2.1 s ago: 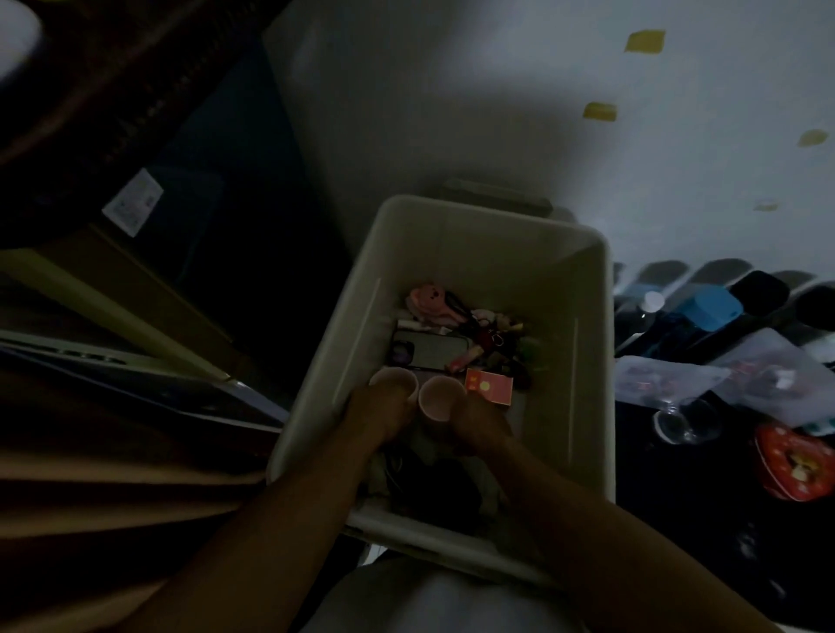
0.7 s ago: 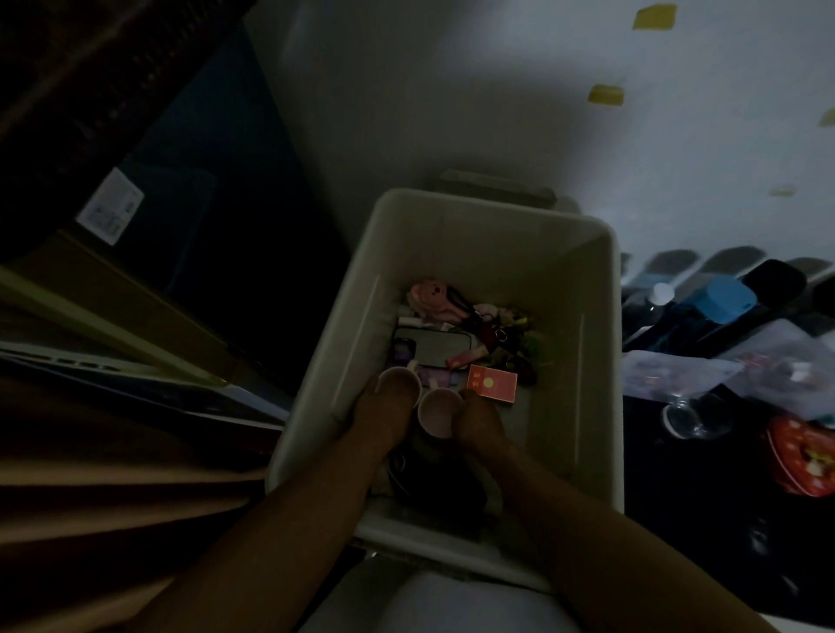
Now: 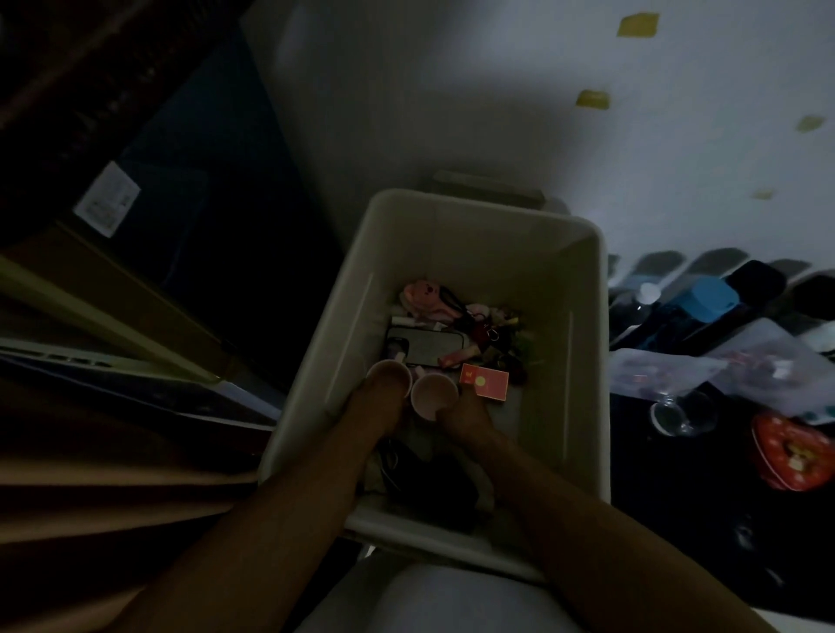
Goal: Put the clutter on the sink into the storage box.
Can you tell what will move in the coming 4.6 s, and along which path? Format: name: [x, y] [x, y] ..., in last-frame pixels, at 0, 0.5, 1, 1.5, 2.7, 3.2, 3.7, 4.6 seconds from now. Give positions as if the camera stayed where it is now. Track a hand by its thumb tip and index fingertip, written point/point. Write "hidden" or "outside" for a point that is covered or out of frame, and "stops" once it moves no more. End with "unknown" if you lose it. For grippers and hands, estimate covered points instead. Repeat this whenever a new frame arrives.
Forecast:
clear glass cup: [682, 414] [682, 414] [682, 414] [682, 414] [682, 395] [712, 353] [616, 314] [473, 388]
left hand: [408, 417]/[398, 354] [437, 390]/[425, 384] [573, 321]/[558, 306] [744, 369]/[738, 350] [721, 419]/[719, 368] [779, 386]/[789, 356] [692, 351]/[666, 336] [478, 408]/[481, 384]
right hand: [439, 413]/[451, 395] [437, 381]/[454, 374] [592, 311]/[587, 278] [760, 367]/[741, 347] [727, 422]/[724, 422] [806, 390]/[798, 392] [684, 357]/[720, 278] [468, 425]/[474, 363]

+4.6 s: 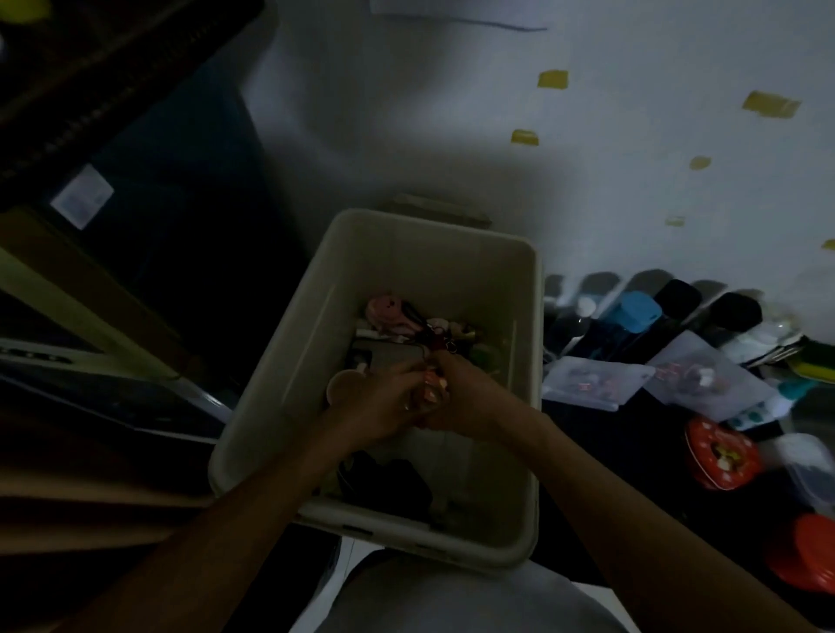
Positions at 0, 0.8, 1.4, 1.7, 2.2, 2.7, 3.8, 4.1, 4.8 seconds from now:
clear glass cup: [425, 392] [423, 418] [423, 417] [425, 416] hidden hidden hidden hidden hidden
red heart-shaped tin: [722, 454] [722, 454] [722, 454] [722, 454] [722, 454] [722, 454] [703, 452] [676, 448] [662, 469]
left hand: [424, 404]/[429, 383] [385, 445]/[396, 433] [387, 453]/[387, 428] [384, 453]/[386, 412] [406, 405]/[412, 393] [515, 367]/[534, 338] [749, 438]/[743, 410] [735, 458]/[725, 437] [729, 484]/[701, 459]
right hand: [414, 420]/[423, 365] [420, 422]/[449, 393] [413, 410]/[440, 395] [417, 418]/[442, 390] [400, 387]/[420, 364] [527, 349]/[527, 320] [774, 441]/[767, 427] [722, 452]/[728, 433] [700, 489]/[731, 460]

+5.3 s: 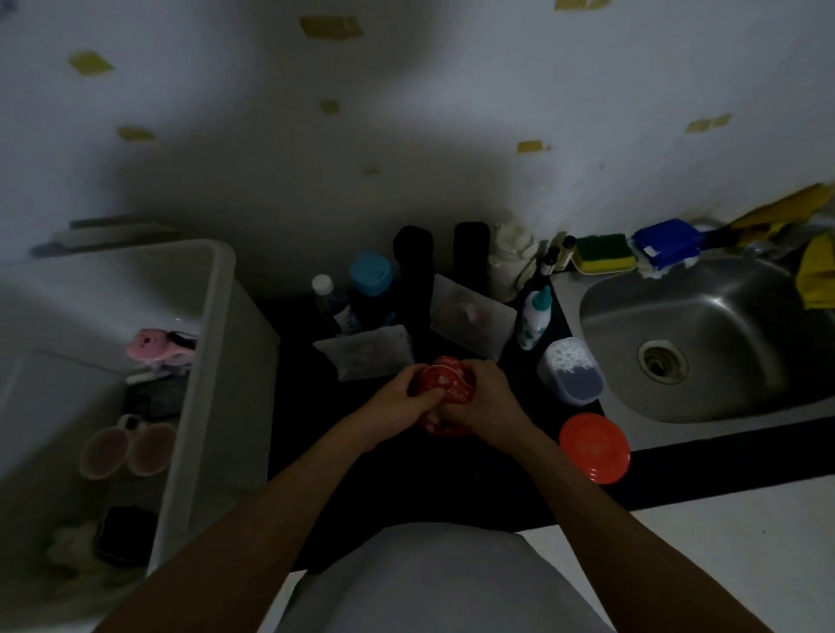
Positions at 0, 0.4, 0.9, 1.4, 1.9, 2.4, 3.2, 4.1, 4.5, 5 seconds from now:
red heart-shaped tin: [445, 389] [362, 349] [195, 322] [70, 394] [85, 467] [99, 486] [94, 498] [100, 502] stops
left hand: [447, 387]/[435, 366] [352, 362]/[342, 324] [157, 355]/[138, 297] [14, 435]/[5, 369] [25, 507]/[49, 451] [54, 511]/[67, 478] [50, 500]/[67, 481] [140, 398]/[152, 369] [306, 389]/[321, 356] [477, 407]/[483, 375]
right hand: [433, 410]/[456, 367] [332, 389]/[358, 329] [126, 384]/[167, 298] outside/[41, 374] [15, 512]/[57, 452] [54, 499]/[80, 495] [44, 522]/[72, 482] [129, 395]/[131, 363] [329, 372]/[335, 343] [511, 392]/[511, 374]

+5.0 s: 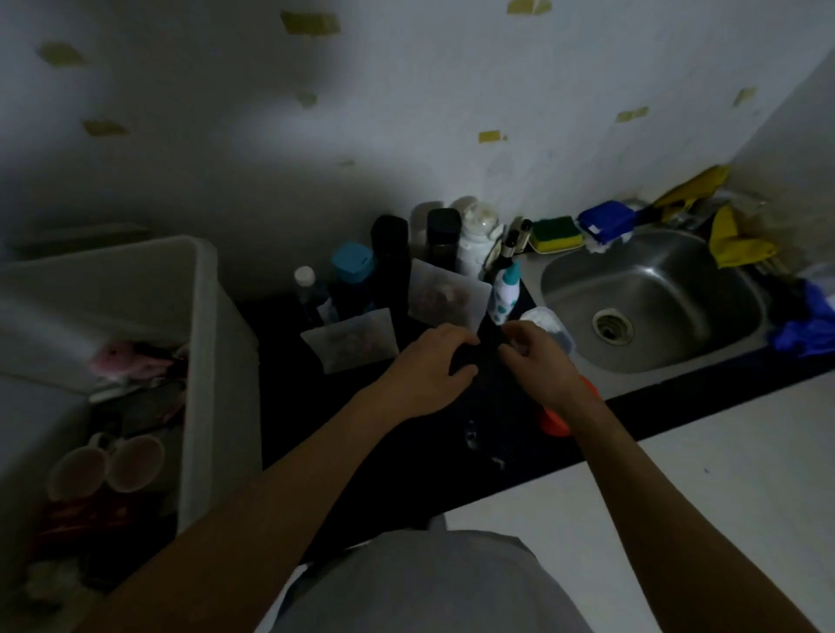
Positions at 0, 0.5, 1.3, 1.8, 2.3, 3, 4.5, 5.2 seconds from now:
clear lidded container with dark contents: [548, 328] [529, 332] [484, 332] [378, 309] [221, 320] [108, 389] [149, 490] [146, 493]
left hand: [477, 365]/[477, 337] [517, 368]/[514, 343] [479, 336]/[470, 300] [354, 289]/[360, 277] [137, 303]/[143, 294] outside/[24, 380] [100, 511]/[119, 494] [110, 517]/[115, 486]
right hand: [502, 352]/[499, 337] [525, 352]/[536, 331] [489, 346]/[506, 306] [367, 338]/[372, 274] [146, 370]/[147, 282] [15, 467]/[37, 345] [106, 539]/[130, 466] [136, 522]/[140, 454]

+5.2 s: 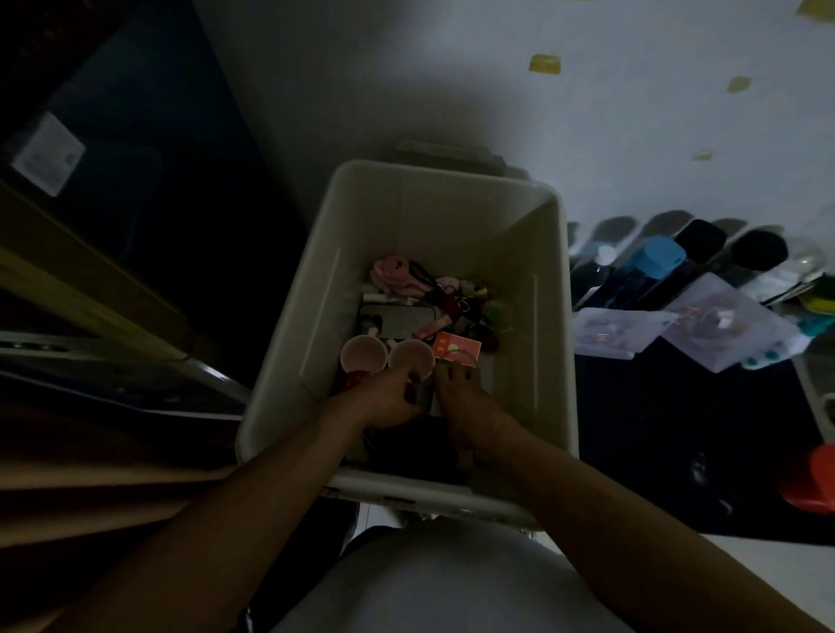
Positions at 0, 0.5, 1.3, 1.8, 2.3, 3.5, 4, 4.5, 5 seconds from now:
clear lidded container with dark contents: [425, 397] [432, 396] [443, 407] stops
round container with red lid: [810, 479] [810, 479] [810, 479] [810, 479] [810, 479] [805, 469] [767, 472] [747, 455] [704, 368]
left hand: [430, 408]/[424, 382] [429, 405]/[426, 402] [419, 384]/[403, 382] [472, 353]/[472, 349] [616, 331]/[626, 321] outside outside outside/[832, 434] [791, 338]/[776, 340]

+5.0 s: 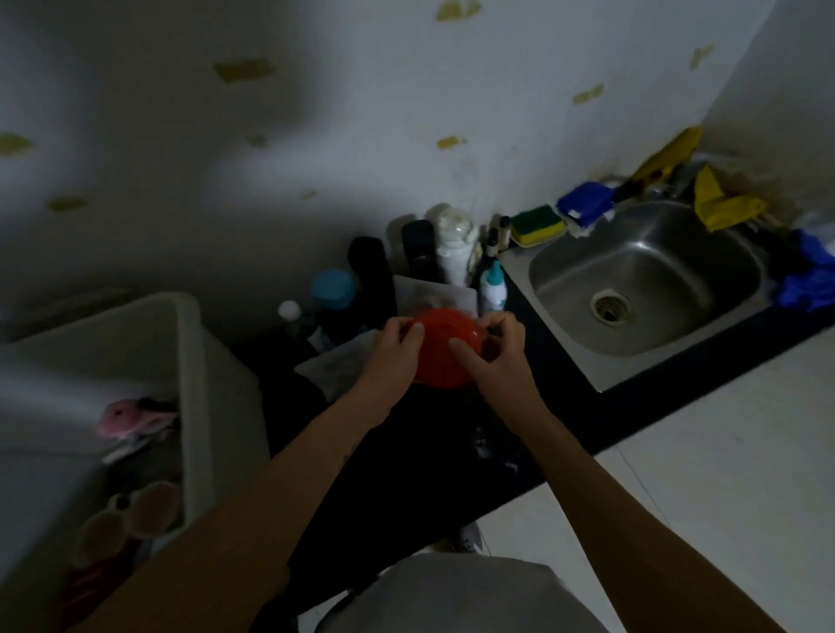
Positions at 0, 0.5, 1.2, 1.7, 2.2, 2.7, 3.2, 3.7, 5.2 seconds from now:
round container with red lid: [445, 347] [270, 325] [121, 427] [151, 475] [205, 494] [214, 513] [215, 521] [220, 522] [216, 536]
left hand: [416, 322]/[417, 325] [215, 312]/[220, 309] [13, 447]/[37, 420] [70, 474]/[104, 451] [138, 491]/[165, 477] [150, 544]/[175, 524] [164, 552]/[175, 507] [157, 555]/[167, 498] [147, 556]/[147, 556]
right hand: [452, 343]/[475, 328] [252, 345]/[281, 301] [58, 506]/[37, 411] [98, 554]/[50, 456] [148, 559]/[128, 476] [169, 561]/[153, 486] [174, 555]/[154, 487] [172, 550]/[166, 498] [159, 580]/[186, 553]

